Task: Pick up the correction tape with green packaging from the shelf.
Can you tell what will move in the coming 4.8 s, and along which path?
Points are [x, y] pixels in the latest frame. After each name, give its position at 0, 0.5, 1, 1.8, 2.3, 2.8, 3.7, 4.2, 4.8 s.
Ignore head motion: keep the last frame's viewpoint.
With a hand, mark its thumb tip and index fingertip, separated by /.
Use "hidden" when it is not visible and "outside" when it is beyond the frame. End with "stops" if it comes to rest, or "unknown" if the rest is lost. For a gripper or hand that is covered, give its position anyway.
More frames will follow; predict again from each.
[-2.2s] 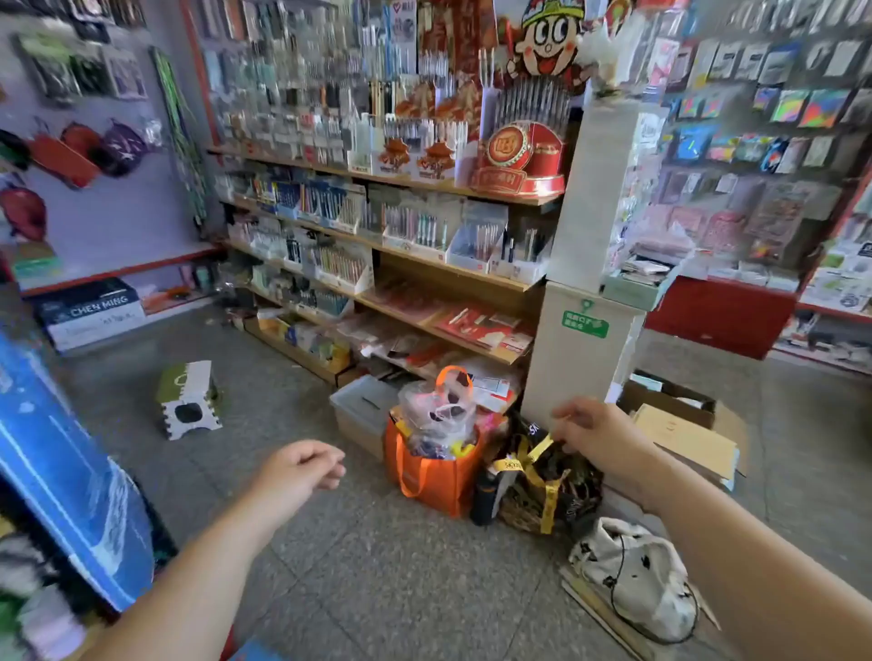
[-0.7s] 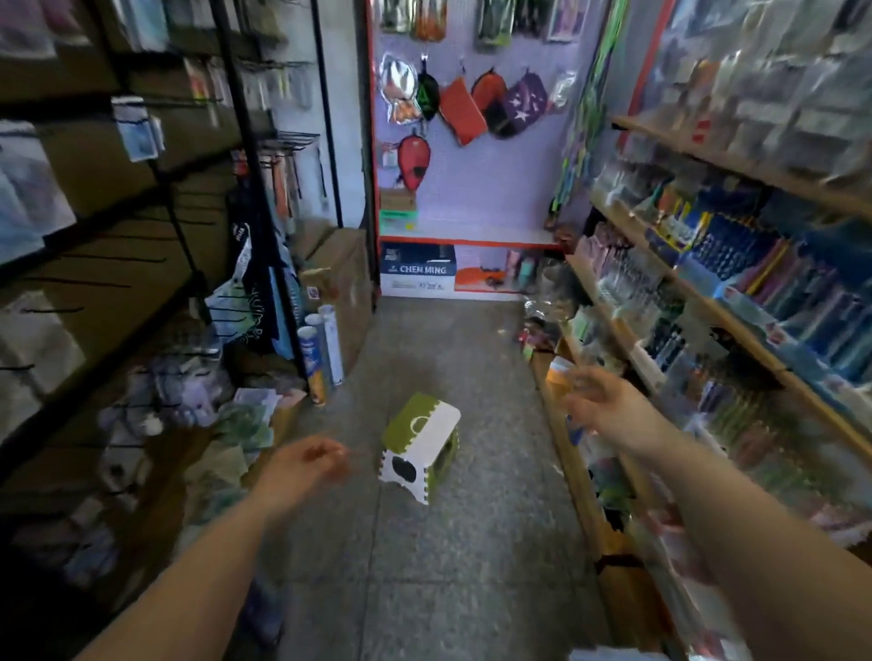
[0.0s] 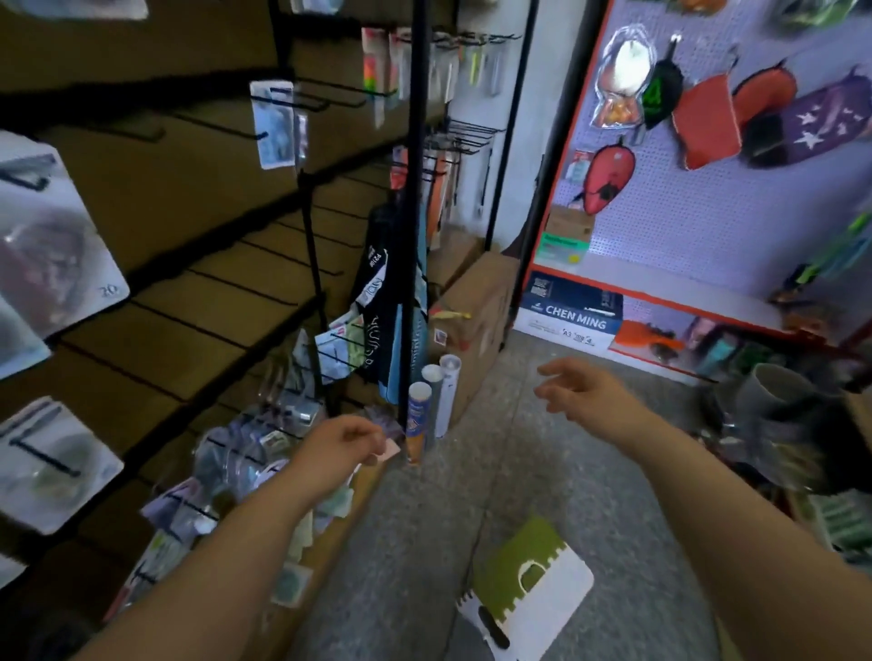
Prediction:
left hand: [381, 433]/[389, 436] [281, 354]/[290, 354] [242, 411]/[260, 398] [304, 612]/[317, 592] [320, 609]/[326, 599] [336, 565]/[341, 556] [371, 498]/[376, 492] [337, 468]/[326, 469] [325, 480]/[300, 492]
right hand: [543, 387]/[536, 371] [365, 254]/[357, 256] [303, 263]/[290, 264] [321, 500]/[302, 511] [327, 534]/[319, 539] [343, 499]/[336, 503] [363, 450]/[354, 451] [356, 434]/[354, 430] [340, 444]/[338, 436]

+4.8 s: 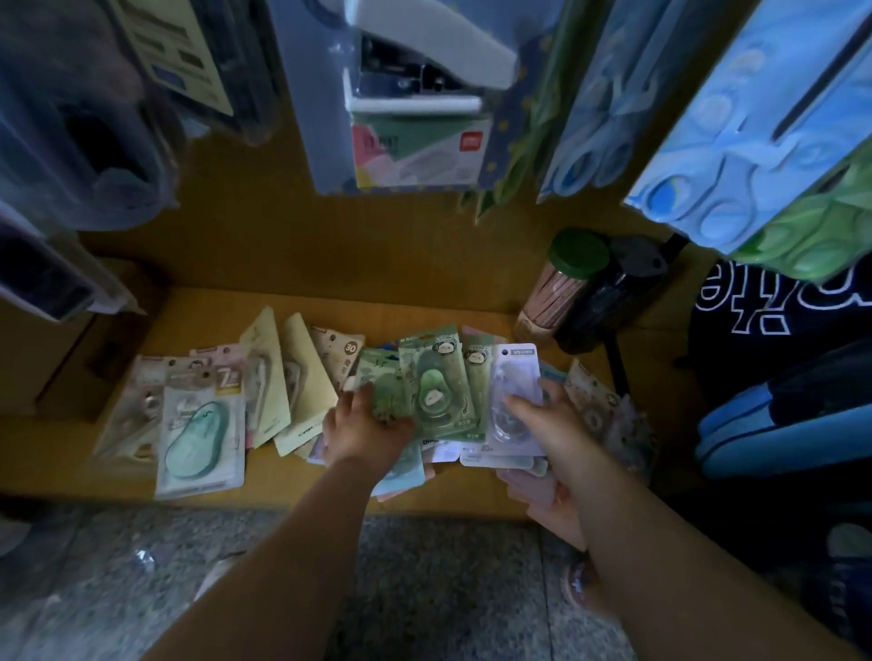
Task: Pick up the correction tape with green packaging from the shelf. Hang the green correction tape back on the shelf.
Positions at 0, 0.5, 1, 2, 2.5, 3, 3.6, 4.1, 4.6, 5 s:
green correction tape pack with white mascot: [436, 386] [448, 387] [448, 405] [461, 388] [532, 346] [535, 418] hidden hidden hidden hidden
pinkish-lilac Moon correction tape pack: [514, 397] [508, 391] [480, 388] [506, 384] [575, 377] [594, 418] hidden hidden hidden hidden
green correction tape pack with white mascot: [383, 390] [398, 398] [412, 394] [415, 396] [419, 399] [412, 409] hidden hidden hidden hidden
left hand: [406, 413]/[365, 375] [432, 404]/[394, 393] [442, 382]/[399, 384] [405, 373]/[388, 353] [420, 373]/[375, 342] [486, 386]/[484, 364] unknown
right hand: [507, 397]/[525, 381] [488, 386]/[510, 381] [434, 391]/[467, 377] [486, 388]/[504, 366] [552, 362]/[569, 348] [551, 406]/[569, 374] unknown

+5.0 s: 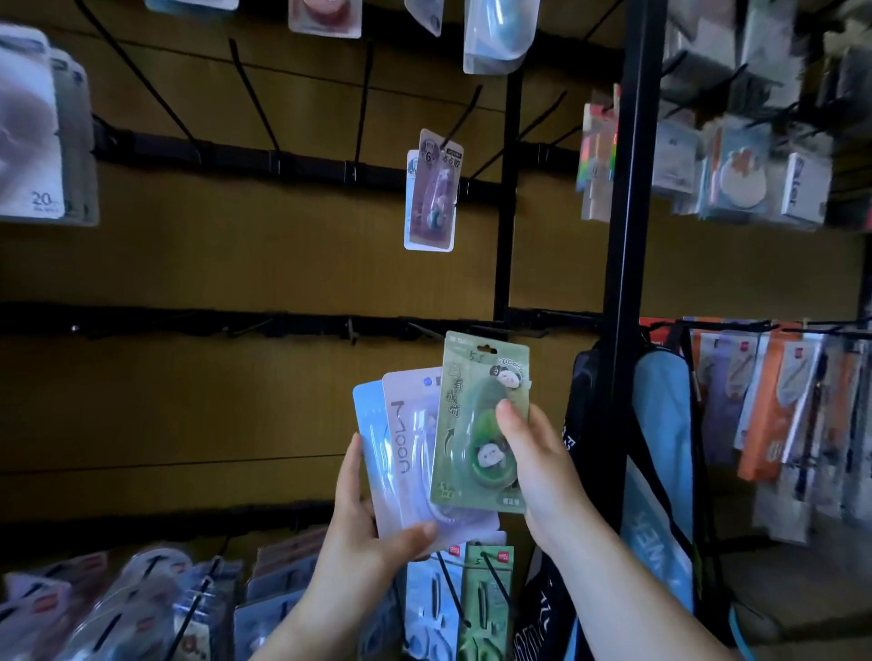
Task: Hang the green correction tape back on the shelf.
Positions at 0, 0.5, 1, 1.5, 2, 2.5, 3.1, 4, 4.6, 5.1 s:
green correction tape pack with white mascot: [481, 423] [548, 388] [535, 394] [503, 378] [500, 369] stops
pinkish-lilac Moon correction tape pack: [420, 459] [435, 474] [426, 489] [418, 513] [410, 564] [449, 481] [470, 381] [437, 375] [452, 345] [452, 345]
blue correction tape pack: [375, 450] [372, 469] [364, 484] [339, 509] [320, 565] [336, 560] [313, 546] [252, 533] [300, 515] [319, 443]
left hand: [440, 535]/[369, 418] [431, 549]/[363, 439] [421, 569]/[357, 449] [395, 594]/[346, 487] outside/[324, 542] [357, 645]/[306, 535] [328, 622]/[300, 551] outside/[258, 548] [323, 584]/[293, 522] [299, 554]/[285, 508]
right hand: [490, 395]/[476, 392] [561, 359]/[551, 370] [540, 371]/[535, 383] [501, 378]/[516, 374] [415, 510]/[413, 533] [459, 440]/[448, 462] [475, 357]/[461, 372] [441, 360]/[442, 373] [344, 449]/[336, 451] [362, 399]/[348, 407]

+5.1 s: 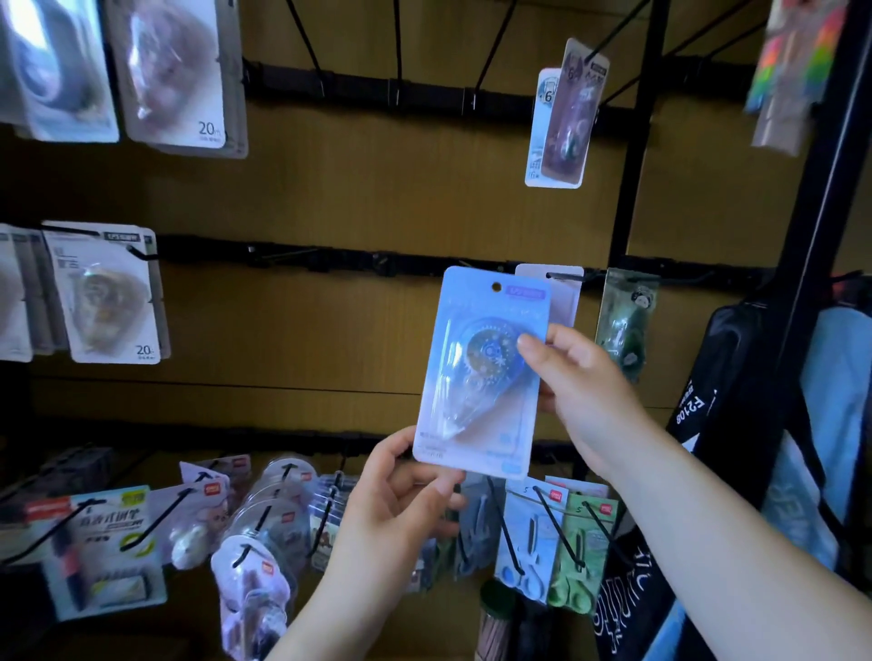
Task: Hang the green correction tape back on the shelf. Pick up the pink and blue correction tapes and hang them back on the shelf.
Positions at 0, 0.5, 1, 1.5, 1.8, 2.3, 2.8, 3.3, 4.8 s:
blue correction tape pack: [482, 372] [483, 347] [496, 353] [503, 356] [495, 351] [491, 353] [466, 328] stops
left hand: [452, 475]/[440, 431] [430, 467]/[432, 442] [405, 487]/[416, 477] [402, 490]/[414, 481] [448, 415]/[454, 399] [454, 405]/[447, 381] [423, 367]/[431, 377] outside outside
right hand: [511, 335]/[501, 341] [507, 308]/[495, 303] [522, 319]/[517, 307] [529, 316]/[526, 307] [526, 314]/[522, 302] [521, 313]/[522, 303] [488, 302]/[493, 302] [487, 568]/[475, 578] outside

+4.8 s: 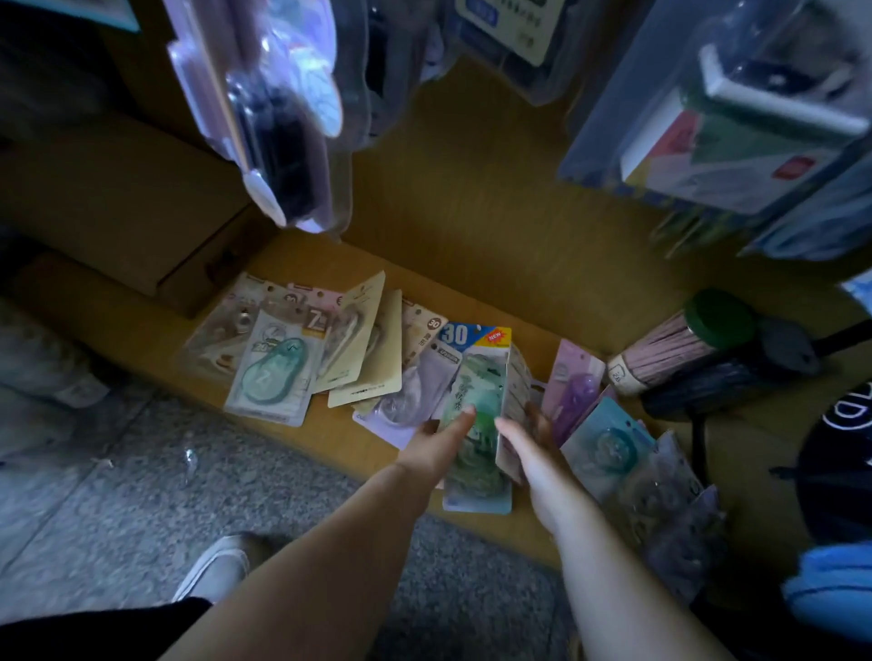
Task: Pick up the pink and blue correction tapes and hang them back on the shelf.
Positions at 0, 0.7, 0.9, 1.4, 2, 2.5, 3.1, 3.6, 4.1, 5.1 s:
green correction tape pack with white mascot: [515, 409] [588, 441] [775, 605] hidden hidden hidden hidden hidden hidden hidden
green panda correction tape pack: [476, 413] [510, 422] [567, 480] hidden hidden hidden hidden hidden hidden hidden
pale mint Moon correction tape pack: hidden [499, 516] [536, 619] hidden hidden hidden hidden hidden hidden hidden
left hand: [478, 399]/[461, 419] [530, 443]/[513, 411] [594, 516]/[566, 451] unknown
right hand: [490, 411]/[508, 392] [547, 450]/[538, 440] [622, 524]/[629, 514] unknown

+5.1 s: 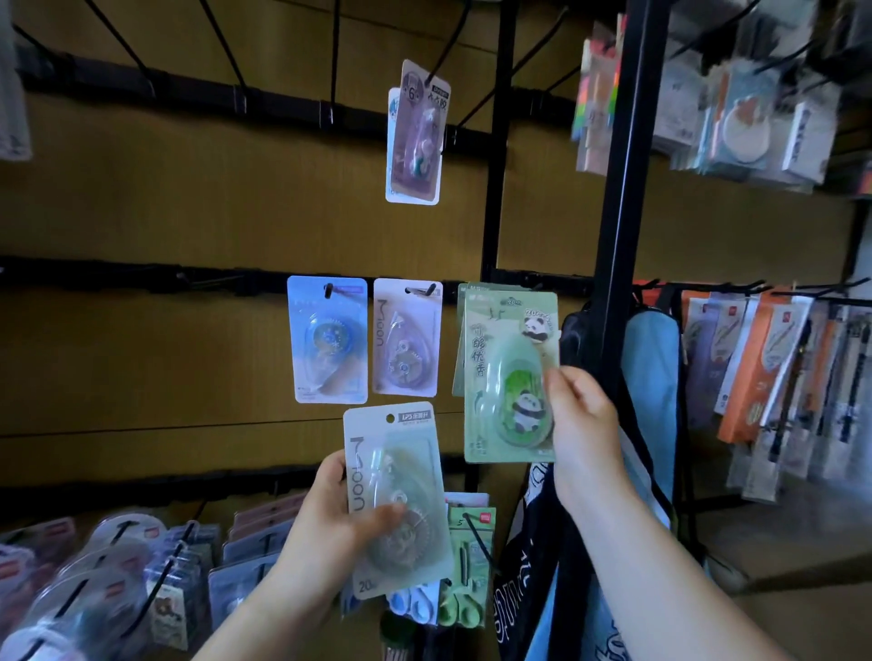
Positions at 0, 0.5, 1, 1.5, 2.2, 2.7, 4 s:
green panda correction tape pack: [511, 376] [531, 352] [526, 357] [495, 345] [496, 328] stops
pale mint Moon correction tape pack: [398, 497] [397, 495] [389, 490] [368, 486] [377, 474] [418, 370] [410, 345]
left hand: [411, 505]/[387, 459] [405, 502]/[394, 453] [395, 496]/[384, 448] [377, 494]/[367, 433] [384, 486]/[375, 409] [395, 426]/[377, 390] [373, 404]/[372, 404]
right hand: [546, 365]/[531, 373] [562, 342]/[549, 349] [556, 348]/[541, 353] [525, 346]/[509, 351] [386, 418]/[377, 415] [438, 320]/[429, 312] [427, 326]/[423, 339]

